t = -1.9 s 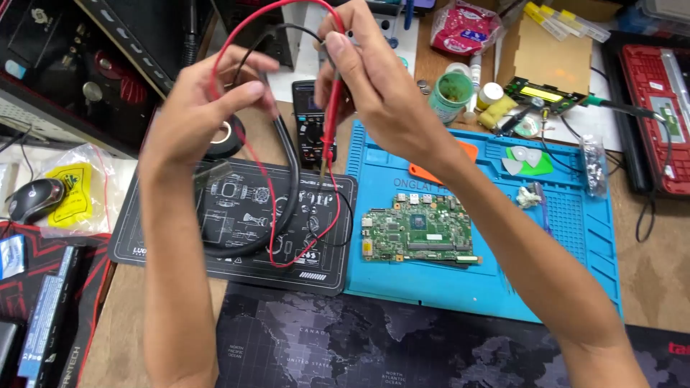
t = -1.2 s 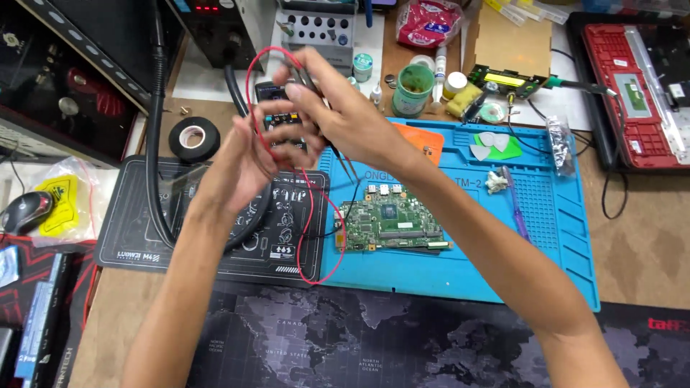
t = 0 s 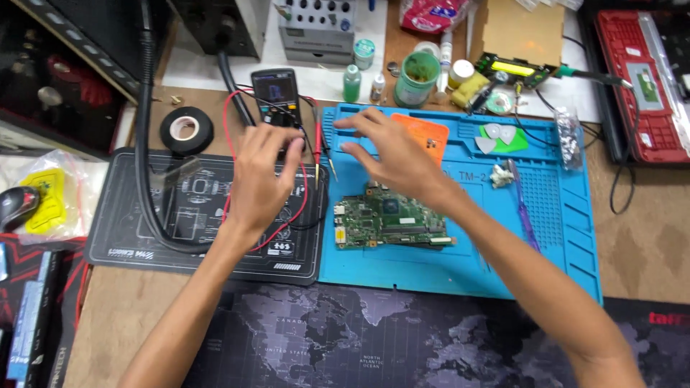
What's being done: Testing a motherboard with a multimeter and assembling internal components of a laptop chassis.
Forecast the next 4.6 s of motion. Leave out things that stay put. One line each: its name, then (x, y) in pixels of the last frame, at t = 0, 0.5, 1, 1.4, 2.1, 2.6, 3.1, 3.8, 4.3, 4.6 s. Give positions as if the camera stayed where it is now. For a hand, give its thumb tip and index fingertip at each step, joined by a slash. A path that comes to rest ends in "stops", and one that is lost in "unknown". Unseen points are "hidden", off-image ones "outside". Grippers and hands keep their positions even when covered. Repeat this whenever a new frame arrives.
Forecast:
green laptop motherboard: (390, 219) (397, 212) (421, 201) (432, 197) (426, 207) (413, 208) (420, 203) (407, 208) (320, 221) (290, 218)
orange plastic tray: (419, 140) (419, 140) (419, 140) (417, 141) (399, 145) (371, 141) (379, 144) (371, 148) (247, 175) (202, 174)
left hand: (301, 142)/(304, 139) (363, 248)/(373, 192) (386, 232)/(407, 169) (397, 167)/(417, 115) (383, 176)/(389, 128) (353, 175)/(357, 122) (362, 177)/(365, 124) (354, 184)/(357, 127) (241, 215)/(231, 154) (211, 211)/(184, 156)
right hand: (346, 146)/(333, 123) (421, 256)/(417, 182) (445, 244)/(451, 168) (458, 236)/(466, 167) (460, 248)/(463, 177) (449, 253)/(446, 175) (455, 249)/(456, 173) (443, 254)/(441, 175) (367, 257)/(345, 179) (340, 251)/(315, 175)

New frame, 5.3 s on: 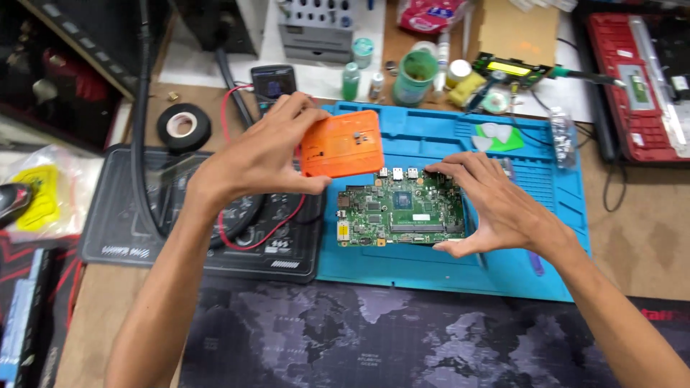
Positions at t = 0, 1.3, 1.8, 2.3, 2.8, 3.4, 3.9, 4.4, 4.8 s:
green laptop motherboard: (400, 209) (548, 8) (542, 2) (519, 25) (512, 30) (514, 37) stops
orange plastic tray: (341, 144) (507, 49) (511, 43) (511, 53) (511, 53) hidden hidden hidden hidden
left hand: (324, 191)/(327, 126) (485, 67)/(490, 9) (497, 61)/outside (482, 45)/outside (473, 54)/(474, 5) (496, 45)/outside outside outside/(647, 103) (665, 106)/(632, 112)
right hand: (439, 252)/(430, 171) (592, 58)/outside (578, 46)/outside (554, 62)/(555, 4) (548, 67)/outside (582, 35)/outside outside outside outside

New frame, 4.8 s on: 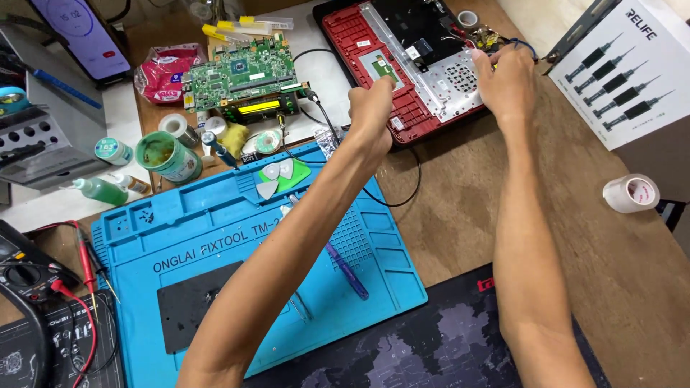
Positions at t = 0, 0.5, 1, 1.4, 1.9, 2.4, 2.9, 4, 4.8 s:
red laptop palmrest panel: (408, 63) (411, 64) (471, 39) (432, 77) (188, 251) (169, 332) (179, 355) (189, 334) (182, 336)
purple toothbrush: (332, 252) (332, 252) (332, 252) (332, 252) (332, 252) (332, 252) (332, 252) (62, 227) outside
left hand: (391, 87)/(384, 96) (389, 108)/(364, 86) (422, 76)/(402, 61) (318, 85)/(335, 56) (125, 347)/(151, 298) outside/(153, 378) outside outside/(191, 380) outside
right hand: (474, 51)/(486, 73) (468, 53)/(483, 68) (538, 9)/(551, 59) (495, 0)/(516, 38) (227, 181)/(247, 182) (265, 237)/(268, 241) (270, 255)/(278, 262) (57, 232)/(4, 198) outside

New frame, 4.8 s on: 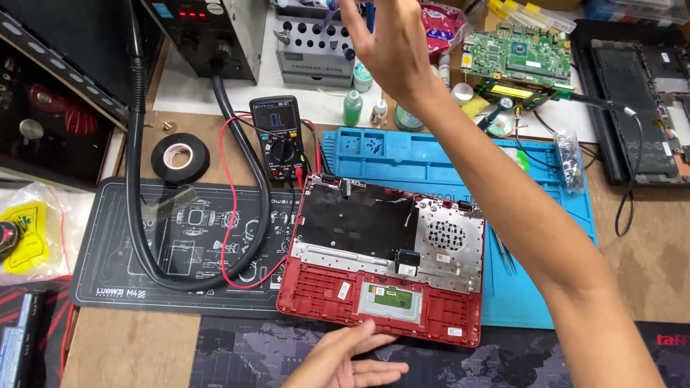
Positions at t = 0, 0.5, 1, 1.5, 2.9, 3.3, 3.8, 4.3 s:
purple toothbrush: (332, 13) (322, 10) (311, 6) (301, 3) (296, 30) stops
black metal tweezers: (501, 247) (501, 247) (501, 247) (501, 247) (500, 230) (508, 211) (471, 187) (348, 65)
left hand: (373, 322)/(389, 332) (297, 100)/(317, 92) outside outside (414, 193)/(406, 168) (448, 204)/(459, 165) (453, 195)/(452, 195) (341, 84)/(348, 69)

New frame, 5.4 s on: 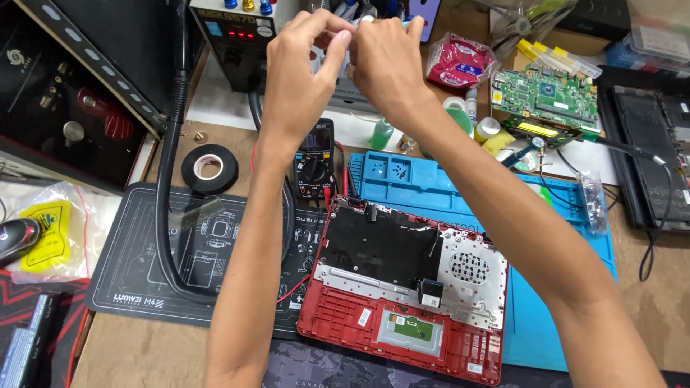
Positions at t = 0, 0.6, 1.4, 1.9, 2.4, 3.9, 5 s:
red laptop palmrest panel: (408, 290) (408, 290) (419, 295) (397, 293) (343, 268) (458, 288) (470, 299)
black rectangular pad: hidden hidden hidden hidden (463, 282) (577, 266) (290, 258)
left hand: (343, 34)/(355, 39) (424, 115)/(371, 141) (447, 231)/(418, 231) (385, 206)/(371, 227) (309, 180)/(310, 198) (480, 228)/(462, 221) (219, 238)/(225, 247)
right hand: (365, 62)/(363, 55) (434, 194)/(476, 214) (527, 220)/(505, 220) (450, 312)/(451, 266) (435, 306)/(443, 250) (573, 299)/(548, 239) (296, 291)/(316, 221)

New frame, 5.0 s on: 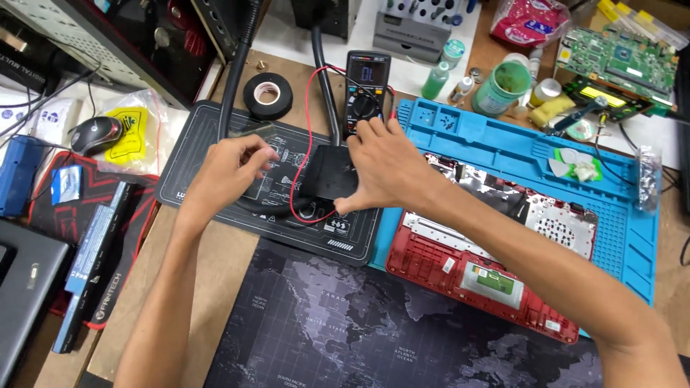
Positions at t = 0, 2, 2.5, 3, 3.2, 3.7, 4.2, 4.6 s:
black rectangular pad: (334, 172) (298, 156) stops
right hand: (332, 211)/(359, 152) (506, 196)/(496, 189) (517, 188)/(512, 185) (545, 182)/(538, 180) (528, 213)/(516, 207) (552, 210)/(553, 193) (538, 225)/(543, 196) (519, 243)/(537, 197)

